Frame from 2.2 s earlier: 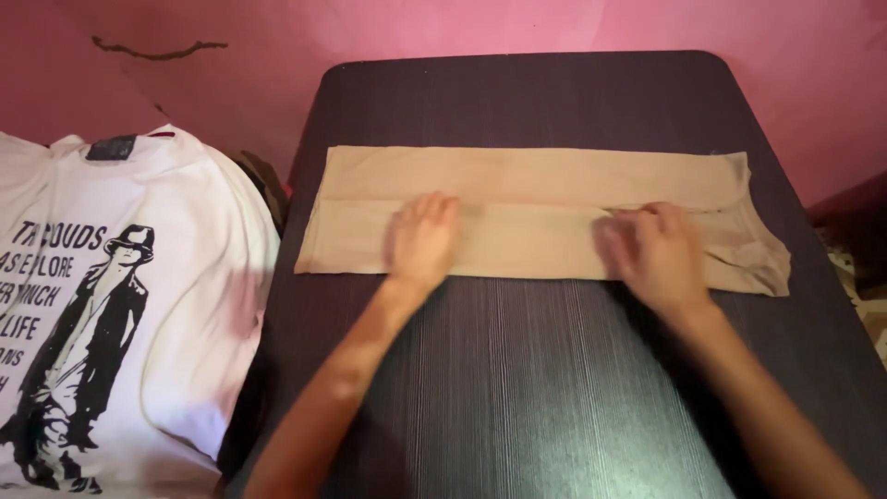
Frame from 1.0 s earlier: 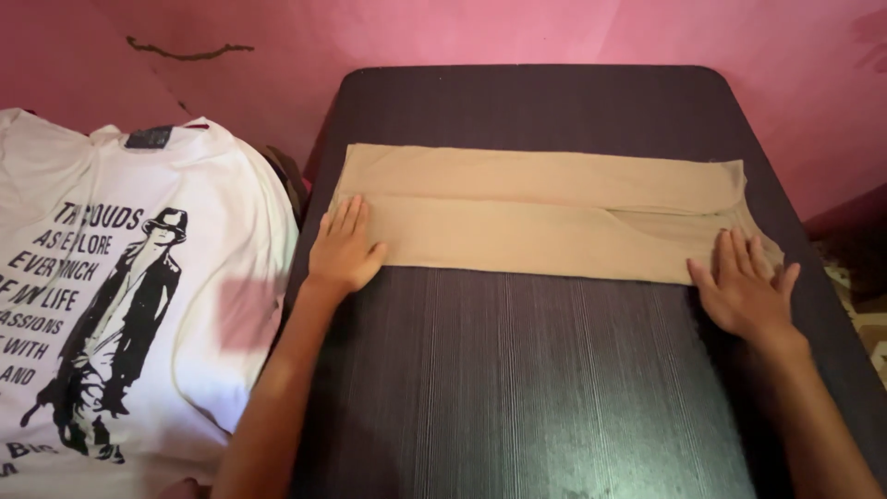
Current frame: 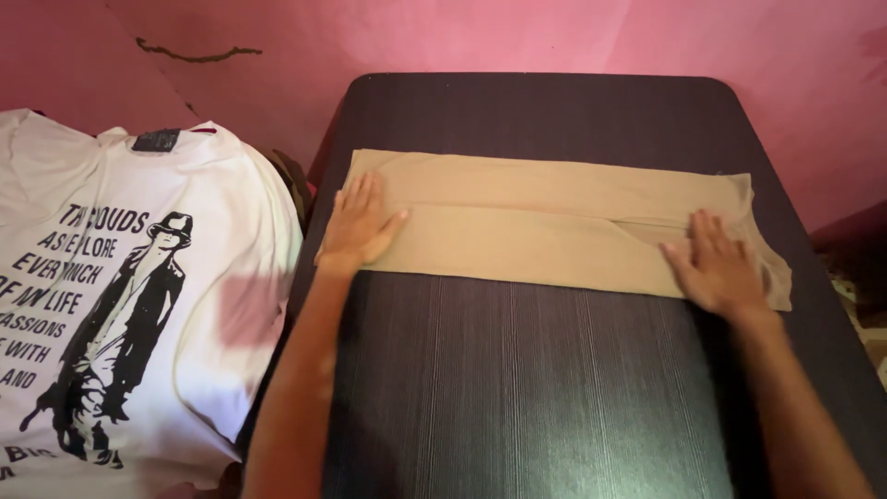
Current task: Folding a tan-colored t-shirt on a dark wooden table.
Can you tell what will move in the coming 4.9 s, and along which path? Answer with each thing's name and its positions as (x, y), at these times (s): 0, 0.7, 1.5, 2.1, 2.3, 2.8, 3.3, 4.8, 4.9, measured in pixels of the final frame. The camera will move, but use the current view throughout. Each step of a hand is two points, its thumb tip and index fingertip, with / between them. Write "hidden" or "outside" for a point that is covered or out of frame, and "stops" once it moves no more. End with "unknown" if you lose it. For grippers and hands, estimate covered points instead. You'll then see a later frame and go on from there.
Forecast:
left hand: (405, 213)/(378, 180) (578, 240)/(564, 200) (415, 196)/(389, 166) (567, 213)/(543, 174) (537, 211)/(513, 175) (407, 194)/(377, 165) (528, 249)/(511, 202) (490, 256)/(484, 223) (505, 269)/(491, 235)
right hand: (664, 244)/(696, 214) (565, 235)/(573, 197) (707, 231)/(745, 212) (598, 216)/(619, 189) (612, 210)/(634, 189) (711, 226)/(746, 211) (610, 248)/(626, 211) (609, 246)/(609, 215) (613, 238)/(608, 208)

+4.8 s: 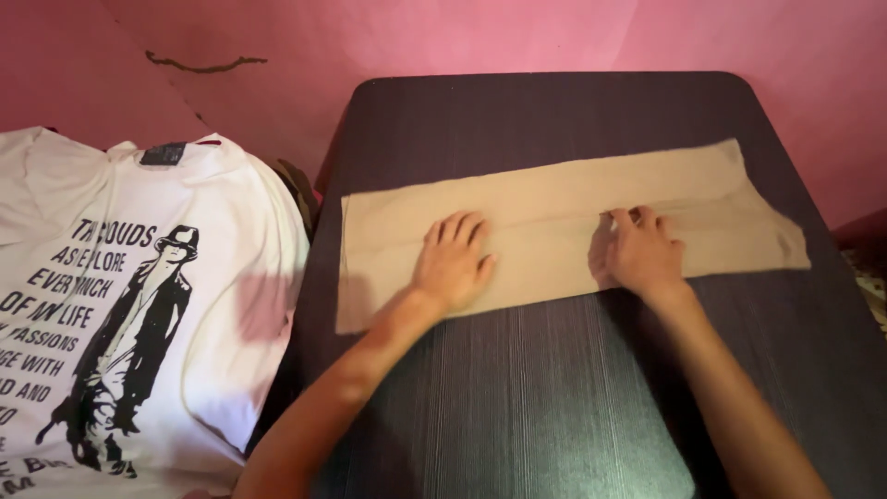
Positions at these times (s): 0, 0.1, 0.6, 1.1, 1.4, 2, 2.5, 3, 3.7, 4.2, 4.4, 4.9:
tan t-shirt: (554, 230) (557, 235) (559, 253) (556, 262) (560, 261) (557, 255) (557, 236) stops
left hand: (492, 260)/(486, 227) (506, 273)/(493, 238) (510, 288)/(522, 245) (568, 334)/(539, 285) (550, 288)/(540, 244) (550, 279)/(528, 233) (552, 254)/(532, 213) (554, 257)/(533, 215) (561, 266)/(541, 223) (558, 266)/(540, 226) (558, 265)/(539, 226) (540, 325)/(525, 270)
right hand: (613, 248)/(613, 217) (617, 240)/(612, 209) (580, 231)/(610, 205) (561, 241)/(563, 198) (571, 247)/(584, 217) (559, 246)/(569, 209) (562, 224)/(574, 192) (567, 258)/(575, 231) (566, 260)/(574, 229) stops

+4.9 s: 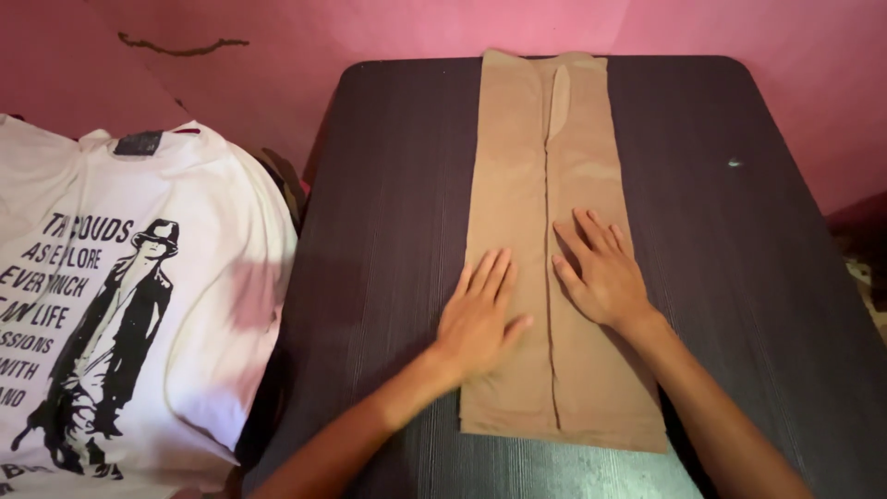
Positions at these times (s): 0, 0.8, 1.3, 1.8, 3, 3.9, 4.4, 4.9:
tan t-shirt: (549, 230) (549, 230) (549, 238) (548, 240) (543, 267) (549, 251) (550, 227) (553, 211)
left hand: (528, 321)/(513, 264) (537, 453)/(542, 408) (539, 430)/(551, 414) (554, 442)/(559, 408) (545, 463)/(548, 452) (516, 283)/(528, 272) (513, 216)/(520, 204) (506, 191)/(503, 171)
right hand: (555, 259)/(558, 225) (566, 392)/(557, 341) (565, 444)/(567, 413) (574, 422)/(566, 401) (565, 474)/(580, 475) (600, 294)/(583, 277) (590, 228)/(576, 212) (574, 197)/(569, 176)

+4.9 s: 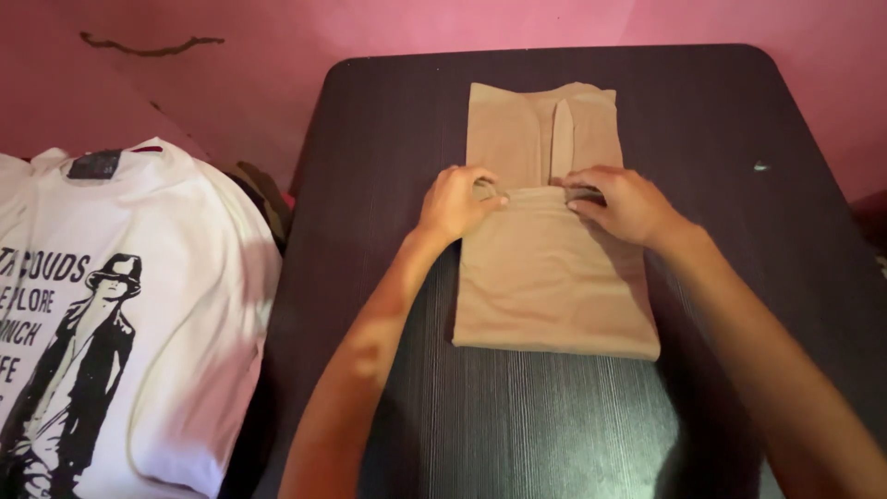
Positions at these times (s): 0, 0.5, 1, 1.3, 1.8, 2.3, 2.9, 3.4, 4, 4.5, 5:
tan t-shirt: (550, 225) (546, 220) (548, 217) (545, 208) (538, 211) (537, 215) (541, 215) (542, 219) (540, 225) stops
left hand: (498, 205)/(494, 183) (479, 206)/(471, 181) (472, 198)/(467, 194) (473, 193)/(457, 183) (438, 286)/(431, 276) (454, 326)/(441, 295) (456, 331)/(448, 306) (445, 334)/(437, 296) (447, 339)/(442, 312) (442, 340)/(436, 331) (443, 339)/(440, 325)
right hand: (572, 209)/(567, 186) (605, 220)/(615, 194) (622, 201)/(624, 199) (615, 195)/(625, 194) (652, 293)/(652, 275) (627, 331)/(640, 291) (631, 330)/(643, 306) (625, 342)/(645, 313) (626, 343)/(652, 325) (629, 336)/(656, 332) (627, 329)/(652, 318)

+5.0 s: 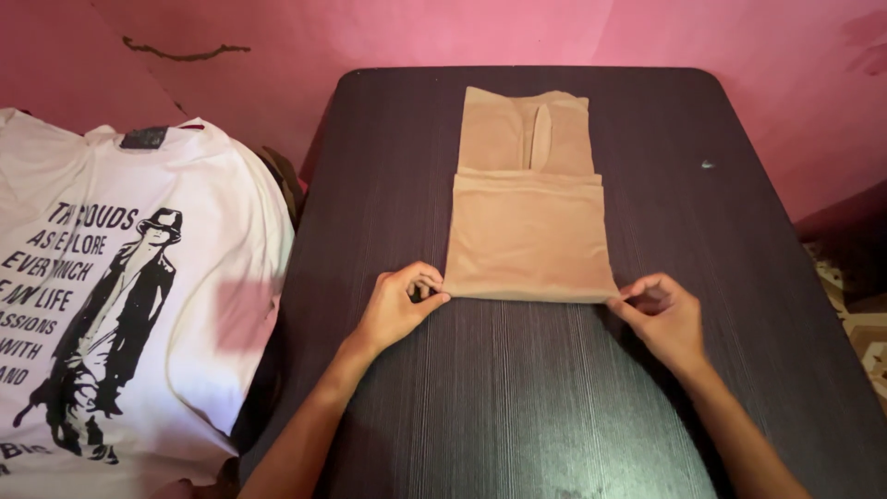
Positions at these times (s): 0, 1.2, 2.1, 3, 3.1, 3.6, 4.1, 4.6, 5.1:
left hand: (442, 301)/(440, 287) (525, 254)/(523, 226) (484, 294)/(453, 247) (494, 219)/(465, 182) (495, 219)/(465, 181) (537, 276)/(508, 223) (494, 287)/(460, 234) (547, 239)/(527, 192) (504, 243)/(480, 201)
right hand: (606, 304)/(628, 294) (541, 255)/(545, 225) (552, 291)/(579, 248) (561, 211)/(586, 182) (565, 210)/(589, 180) (521, 264)/(532, 221) (563, 280)/(584, 237) (532, 226)/(544, 190) (553, 238)/(565, 201)

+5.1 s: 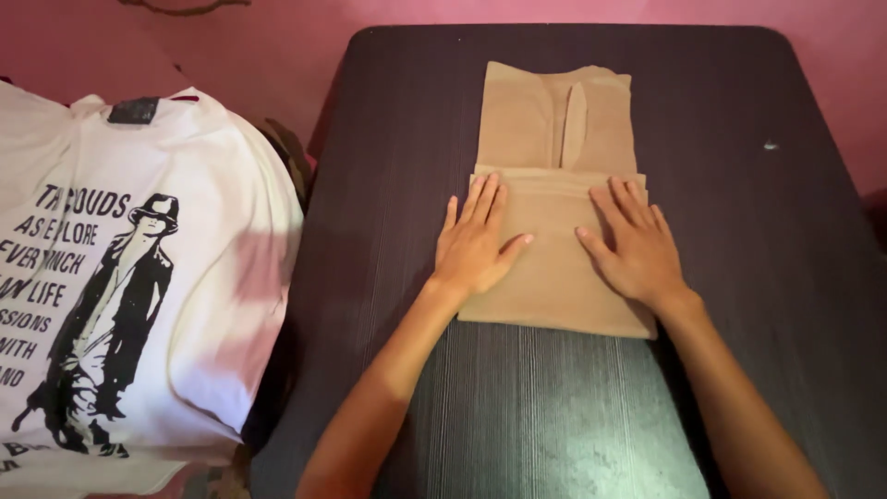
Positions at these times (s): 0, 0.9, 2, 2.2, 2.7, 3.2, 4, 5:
tan t-shirt: (559, 200) (559, 200) (557, 212) (548, 230) (556, 284) (575, 263) (558, 240) (541, 239)
left hand: (528, 238)/(502, 189) (505, 240)/(506, 236) (525, 338)/(524, 318) (530, 356)/(521, 345) (529, 389)/(533, 384) (517, 242)/(547, 209) (484, 191)/(456, 134) (489, 307)/(492, 262)
right hand: (582, 233)/(597, 190) (596, 246)/(590, 236) (580, 363)/(570, 314) (575, 367)/(580, 354) (664, 417)/(676, 409) (702, 304)/(684, 261) (633, 199)/(660, 160) (587, 317)/(584, 266)

